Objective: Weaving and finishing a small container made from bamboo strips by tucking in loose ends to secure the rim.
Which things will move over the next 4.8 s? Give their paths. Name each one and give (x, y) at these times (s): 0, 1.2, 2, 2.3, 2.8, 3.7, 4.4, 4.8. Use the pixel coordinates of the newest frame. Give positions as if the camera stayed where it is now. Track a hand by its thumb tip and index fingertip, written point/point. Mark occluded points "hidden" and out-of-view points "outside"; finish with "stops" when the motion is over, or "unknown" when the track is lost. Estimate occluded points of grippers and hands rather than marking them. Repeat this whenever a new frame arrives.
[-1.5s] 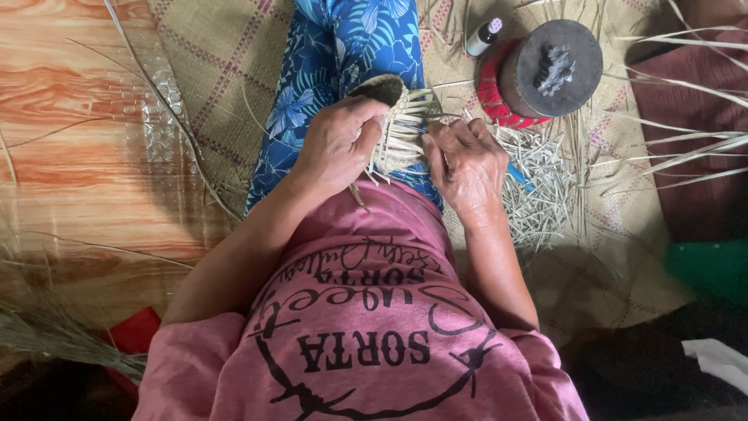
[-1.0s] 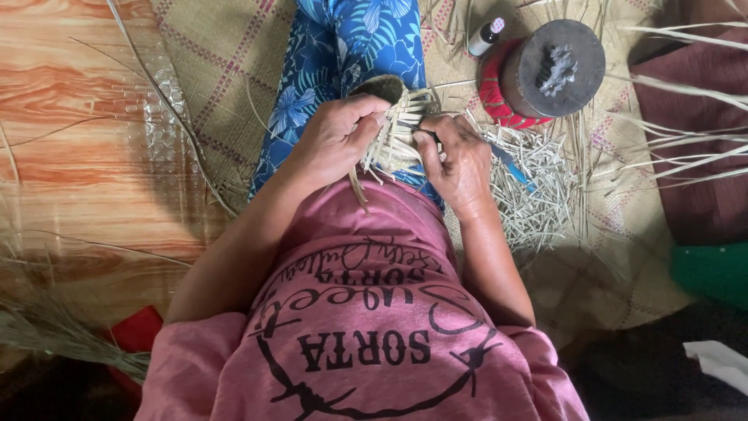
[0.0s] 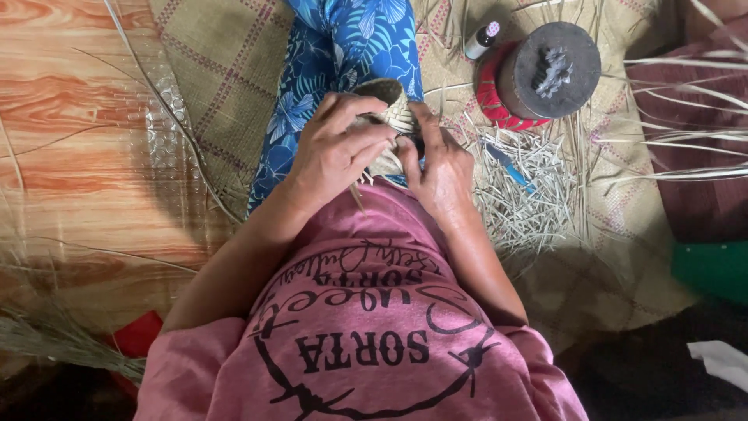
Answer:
small woven bamboo container: (387, 120) (368, 124) (367, 125) (365, 126) (366, 126) (369, 125) (371, 126) (375, 131)
thin dark metal weaving tool: (411, 138) hidden (391, 142) (391, 142) (392, 142) (395, 140) (395, 140) (410, 142)
left hand: (381, 134)/(393, 132) (343, 135)/(348, 131) (342, 141)/(347, 130) (344, 140)/(349, 131) (347, 137)/(348, 129) (347, 138)/(352, 128) (351, 124)/(349, 122) (362, 132)/(363, 128)
right hand: (403, 139)/(411, 101) (384, 150)/(396, 113) (386, 148)/(390, 112) (386, 147)/(391, 117) (386, 147)/(390, 119) (391, 144)/(395, 116) (392, 143)/(398, 125) (401, 147)/(414, 132)

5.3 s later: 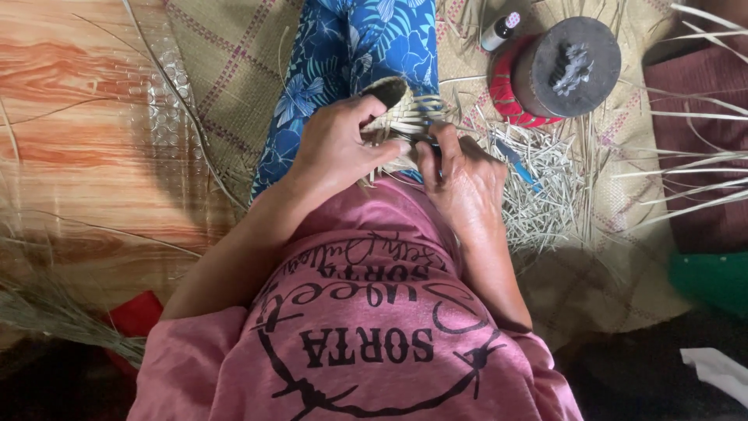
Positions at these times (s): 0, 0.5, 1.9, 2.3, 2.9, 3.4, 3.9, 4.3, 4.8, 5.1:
small woven bamboo container: (392, 119) (391, 128) (401, 107) (421, 92) (406, 91) (396, 106) (395, 108) (396, 115) stops
thin dark metal weaving tool: (425, 140) (436, 151) (447, 132) (469, 82) (474, 113) (450, 128) (436, 124) (428, 119) (415, 122) hidden
left hand: (401, 145)/(382, 119) (376, 128)/(380, 136) (392, 94)/(397, 99) (398, 87)/(405, 76) (374, 115)/(390, 106) (379, 113)/(386, 107) (386, 108)/(388, 121) (378, 108)/(378, 131) (373, 114)/(376, 132) (372, 117)/(390, 93)
right hand: (419, 144)/(433, 134) (428, 149)/(421, 150) (421, 136)/(439, 108) (458, 79)/(453, 81) (460, 109)/(451, 111) (451, 129)/(450, 130) (440, 127)/(441, 131) (432, 126)/(428, 130) (418, 124)/(412, 128) (415, 124)/(414, 125)

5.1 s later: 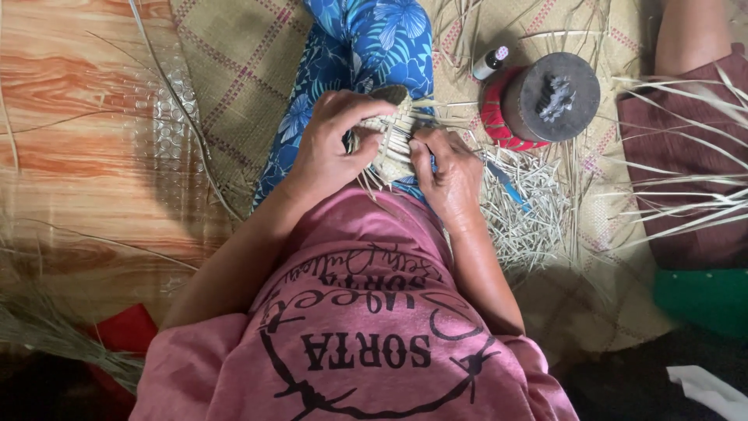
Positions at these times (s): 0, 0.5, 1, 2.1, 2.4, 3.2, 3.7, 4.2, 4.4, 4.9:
small woven bamboo container: (392, 131) (384, 129) (380, 127) (376, 132) (376, 134) (382, 131) stops
left hand: (374, 133)/(392, 111) (388, 136)/(390, 136) (372, 118)/(371, 114) (357, 138)/(358, 133) (353, 138)/(356, 132) (363, 136)/(367, 128) stops
right hand: (414, 141)/(412, 142) (405, 145)/(406, 141) (394, 143)/(395, 141) (397, 150)/(399, 147) (396, 148)/(404, 140) (403, 140)/(402, 135) stops

